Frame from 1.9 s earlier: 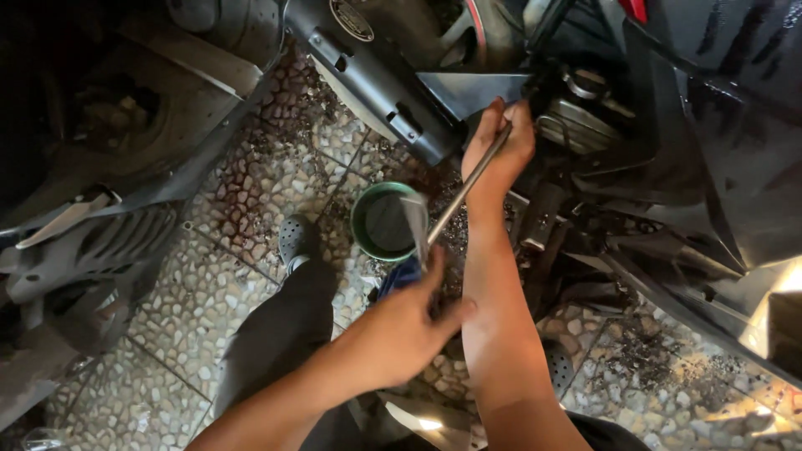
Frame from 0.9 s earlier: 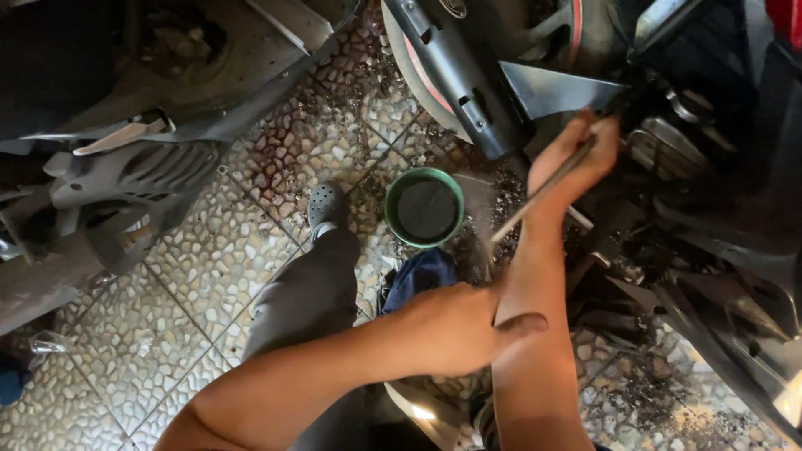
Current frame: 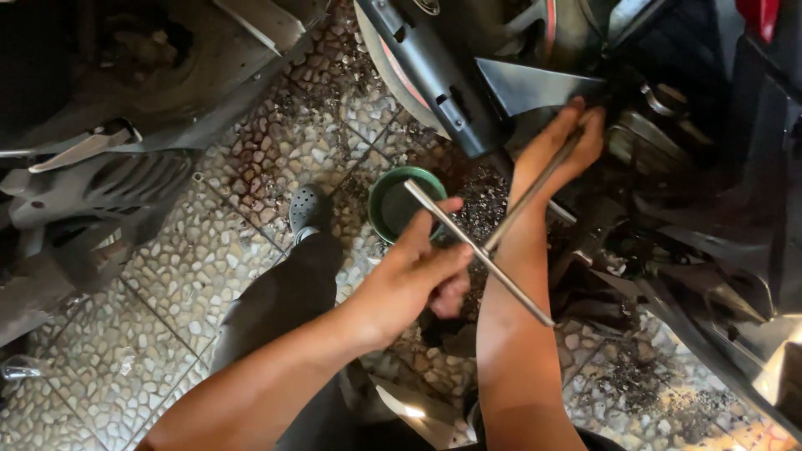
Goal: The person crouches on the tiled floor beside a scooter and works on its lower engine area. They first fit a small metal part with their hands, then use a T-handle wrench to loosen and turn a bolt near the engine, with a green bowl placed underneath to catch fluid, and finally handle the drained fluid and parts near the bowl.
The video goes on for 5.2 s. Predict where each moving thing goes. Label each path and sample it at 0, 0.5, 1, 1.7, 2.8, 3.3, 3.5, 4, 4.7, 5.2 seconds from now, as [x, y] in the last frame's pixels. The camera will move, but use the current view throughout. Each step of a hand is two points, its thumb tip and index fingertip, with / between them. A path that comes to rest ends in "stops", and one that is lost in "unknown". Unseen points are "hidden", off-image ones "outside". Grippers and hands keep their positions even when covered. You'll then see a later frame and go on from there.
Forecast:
metal T-handle socket wrench: [519, 208] [514, 203] [509, 197] [506, 184] [469, 206] [484, 201] [495, 200] [492, 203] [488, 211] [486, 216]
left hand: [464, 253]/[459, 205] [534, 341]/[534, 309] [522, 312]/[504, 264] [427, 220]/[484, 220] [438, 261]/[414, 232] [438, 267]/[414, 240] [457, 265]/[437, 236] [461, 261]/[442, 239] [464, 276]/[436, 224] [472, 332]/[478, 274]
right hand: [577, 100]/[569, 127] [578, 97]/[565, 115] [580, 95]/[565, 120] [569, 90]/[563, 117] [531, 102]/[531, 128] [536, 118]/[531, 150] [536, 124]/[529, 156] [529, 126]/[524, 153] stops

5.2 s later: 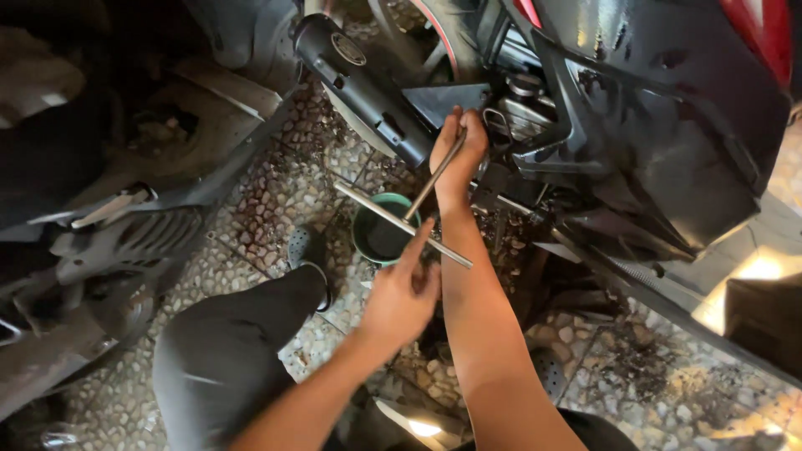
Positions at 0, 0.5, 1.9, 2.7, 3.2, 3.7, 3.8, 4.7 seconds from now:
left hand: [435, 272]/[428, 221] [407, 259]/[365, 238] [387, 235]/[406, 248] [394, 228]/[369, 193] [406, 228]/[381, 181] [411, 215]/[389, 184] [392, 215]/[408, 177] [372, 208]/[365, 188]
right hand: [455, 109]/[457, 132] [457, 110]/[455, 129] [460, 104]/[456, 127] [464, 102]/[461, 124] [466, 105]/[465, 122] stops

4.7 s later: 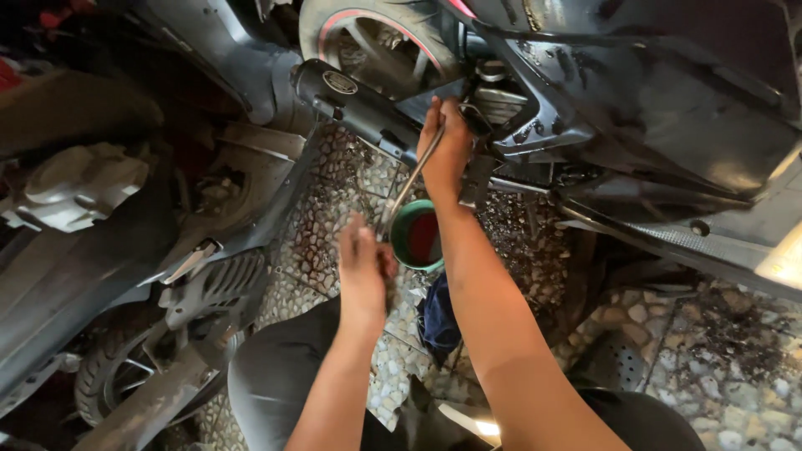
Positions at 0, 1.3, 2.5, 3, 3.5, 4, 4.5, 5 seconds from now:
left hand: [368, 231]/[362, 213] [381, 234]/[373, 226] [404, 236]/[398, 227] [377, 241]/[413, 267] [407, 249]/[401, 221] [403, 251]/[383, 216] [366, 241]/[417, 266] [392, 244]/[393, 250]

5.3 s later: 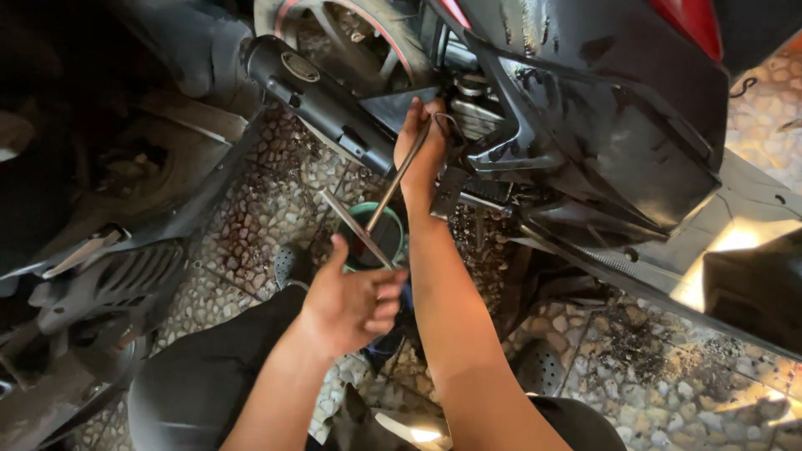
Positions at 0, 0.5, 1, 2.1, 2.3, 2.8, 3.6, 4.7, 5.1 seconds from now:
metal T-handle socket wrench: [390, 193] [391, 187] [395, 192] [402, 182] [397, 195] [316, 231] [371, 301] [371, 279] [402, 267]
left hand: [335, 234]/[401, 280] [392, 228]/[359, 216] [349, 229]/[377, 269] [371, 215]/[379, 227] [378, 240]/[379, 245] [290, 254]/[292, 241] [365, 333]/[383, 307] [357, 273]/[363, 259] [381, 268]/[391, 243]
right hand: [416, 102]/[420, 116] [416, 102]/[421, 115] [418, 107]/[424, 121] [422, 109]/[430, 118] [416, 111]/[422, 122] [343, 181]/[355, 190] [373, 291]/[388, 294] [398, 291]/[400, 278] [420, 301]/[422, 298]

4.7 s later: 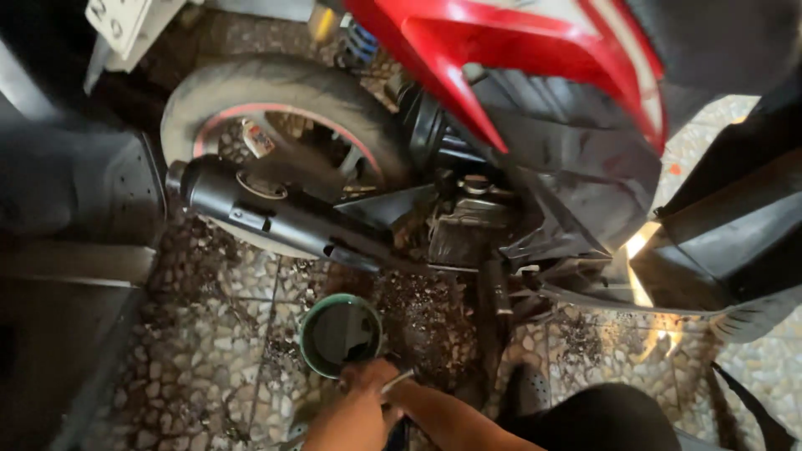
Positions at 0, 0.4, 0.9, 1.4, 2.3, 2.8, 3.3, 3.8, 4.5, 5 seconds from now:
metal T-handle socket wrench: [366, 398] [394, 369] [358, 420] [362, 410] [362, 425] [370, 436] [367, 443] [363, 443] [387, 426] [406, 401]
left hand: [399, 415]/[379, 390] [442, 402]/[422, 365] [400, 413]/[385, 392] [403, 400]/[396, 394] [409, 422]/[387, 408] [419, 438]/[393, 416] [416, 447]/[390, 418] [408, 444]/[384, 409] [413, 437]/[390, 404] [423, 414]/[400, 395]
right hand: [376, 389]/[368, 373] [395, 386]/[393, 380] [442, 351]/[437, 329] [443, 152]/[456, 81] [447, 138]/[467, 79] [426, 154]/[463, 109] [426, 161]/[469, 114] [446, 166]/[459, 118] [459, 139]/[440, 129] [451, 194]/[445, 167]

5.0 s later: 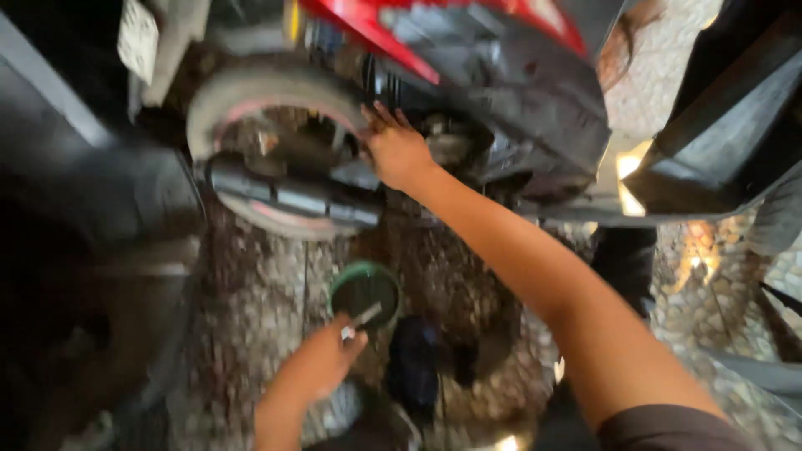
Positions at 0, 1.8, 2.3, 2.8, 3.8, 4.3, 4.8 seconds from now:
metal T-handle socket wrench: [352, 328] [316, 295] [344, 297] [351, 299] [408, 302] [401, 305] [401, 306]
left hand: [364, 334]/[349, 328] [300, 310]/[308, 325] [299, 314]/[305, 345] [317, 314]/[325, 335] [419, 350]/[411, 366] [423, 353]/[415, 361] [423, 356]/[416, 353]
right hand: [375, 149]/[366, 127] [417, 296]/[410, 298] [406, 233]/[403, 223] [382, 233]/[377, 227] [424, 212]/[417, 217] [400, 216]/[400, 213] [397, 224]/[400, 211]

